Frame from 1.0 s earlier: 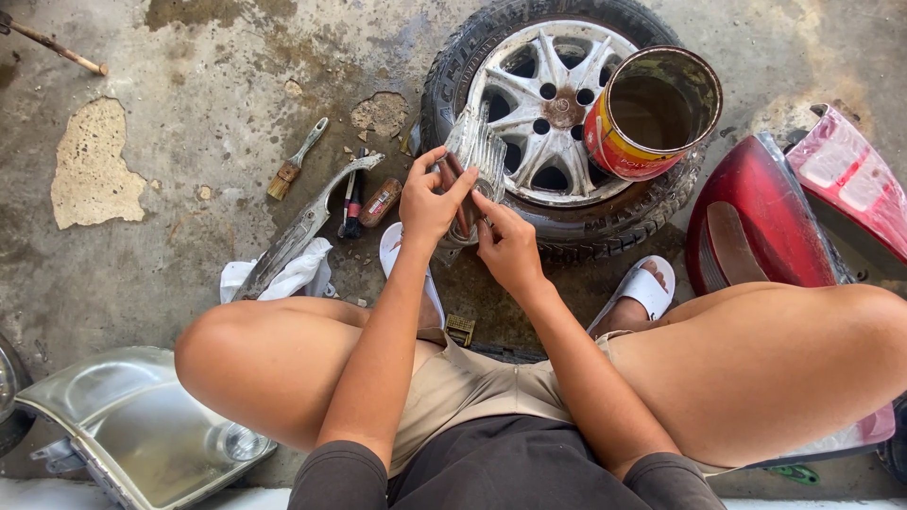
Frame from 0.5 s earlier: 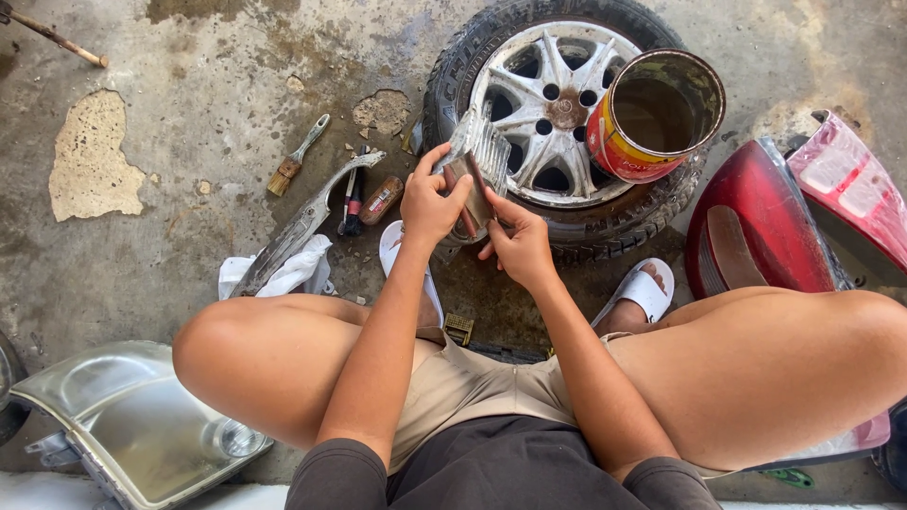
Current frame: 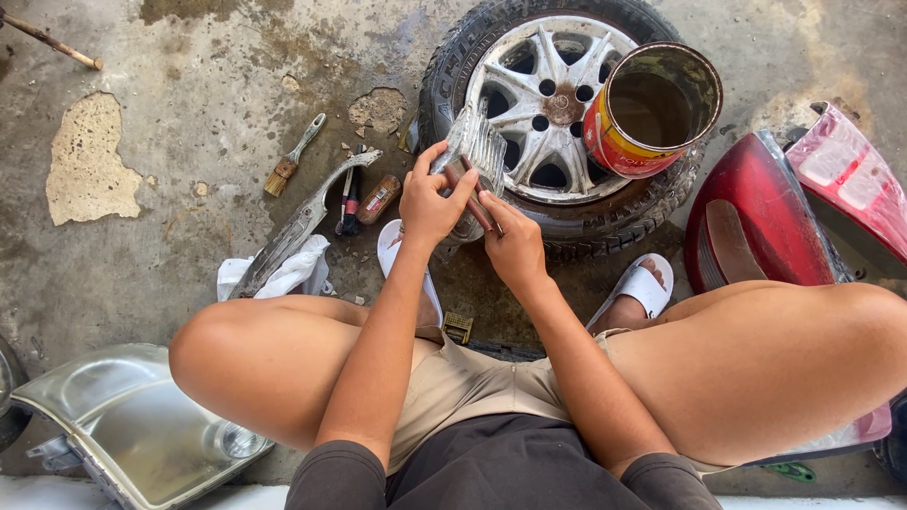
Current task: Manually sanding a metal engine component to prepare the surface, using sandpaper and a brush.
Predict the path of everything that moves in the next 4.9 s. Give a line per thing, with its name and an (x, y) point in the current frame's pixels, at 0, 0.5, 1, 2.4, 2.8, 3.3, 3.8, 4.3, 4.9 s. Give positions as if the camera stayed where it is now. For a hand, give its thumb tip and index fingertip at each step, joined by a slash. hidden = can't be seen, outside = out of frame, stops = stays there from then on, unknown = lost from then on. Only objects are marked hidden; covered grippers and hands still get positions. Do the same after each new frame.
ribbed silver metal component: (473, 162) (469, 179) (472, 189) (468, 180) (473, 181) (480, 190) (474, 188) (482, 192) (492, 190)
folded reddish-brown sandpaper: (471, 194) (518, 204) (518, 205) (518, 206) (517, 202) (522, 170) (517, 173) (522, 161) (535, 165)
left hand: (476, 174)/(465, 192) (468, 180)/(435, 146) (470, 183)/(439, 151) (471, 169)/(439, 154) (477, 175)/(448, 154) (483, 182)/(457, 158) (478, 181)/(452, 156) (489, 187)/(463, 163) (497, 191)/(475, 164)
right hand: (492, 218)/(481, 190) (510, 217)/(516, 186) (507, 222)/(507, 186) (511, 220)/(514, 195) (512, 213)/(516, 187) (512, 182)/(512, 166) (505, 188)/(510, 162) (513, 170)/(514, 157) (524, 170)/(538, 146)

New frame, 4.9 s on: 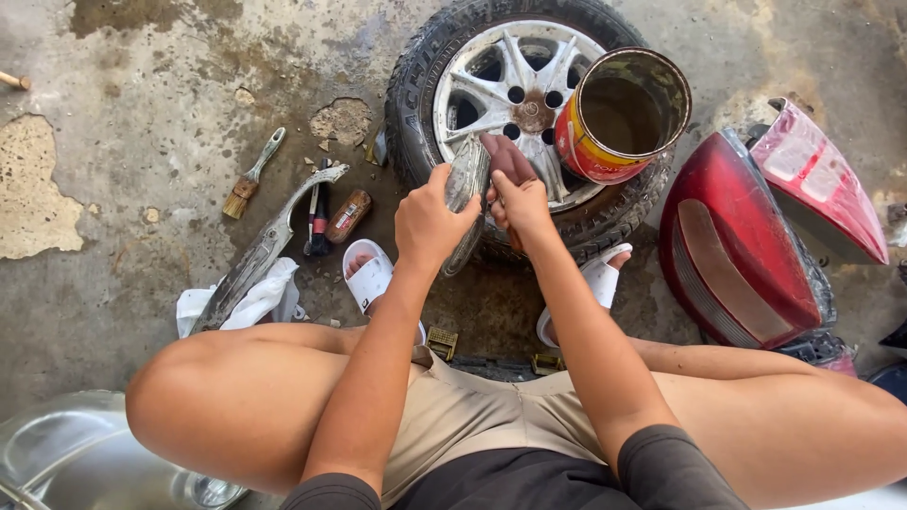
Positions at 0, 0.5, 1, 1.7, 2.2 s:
folded reddish-brown sandpaper: (509, 166) (504, 169) (504, 155) (508, 156) (517, 197)
right hand: (499, 172)/(511, 146) (494, 178)/(507, 151) (492, 168)/(504, 137) (497, 167)/(509, 139) (514, 206)/(523, 181)

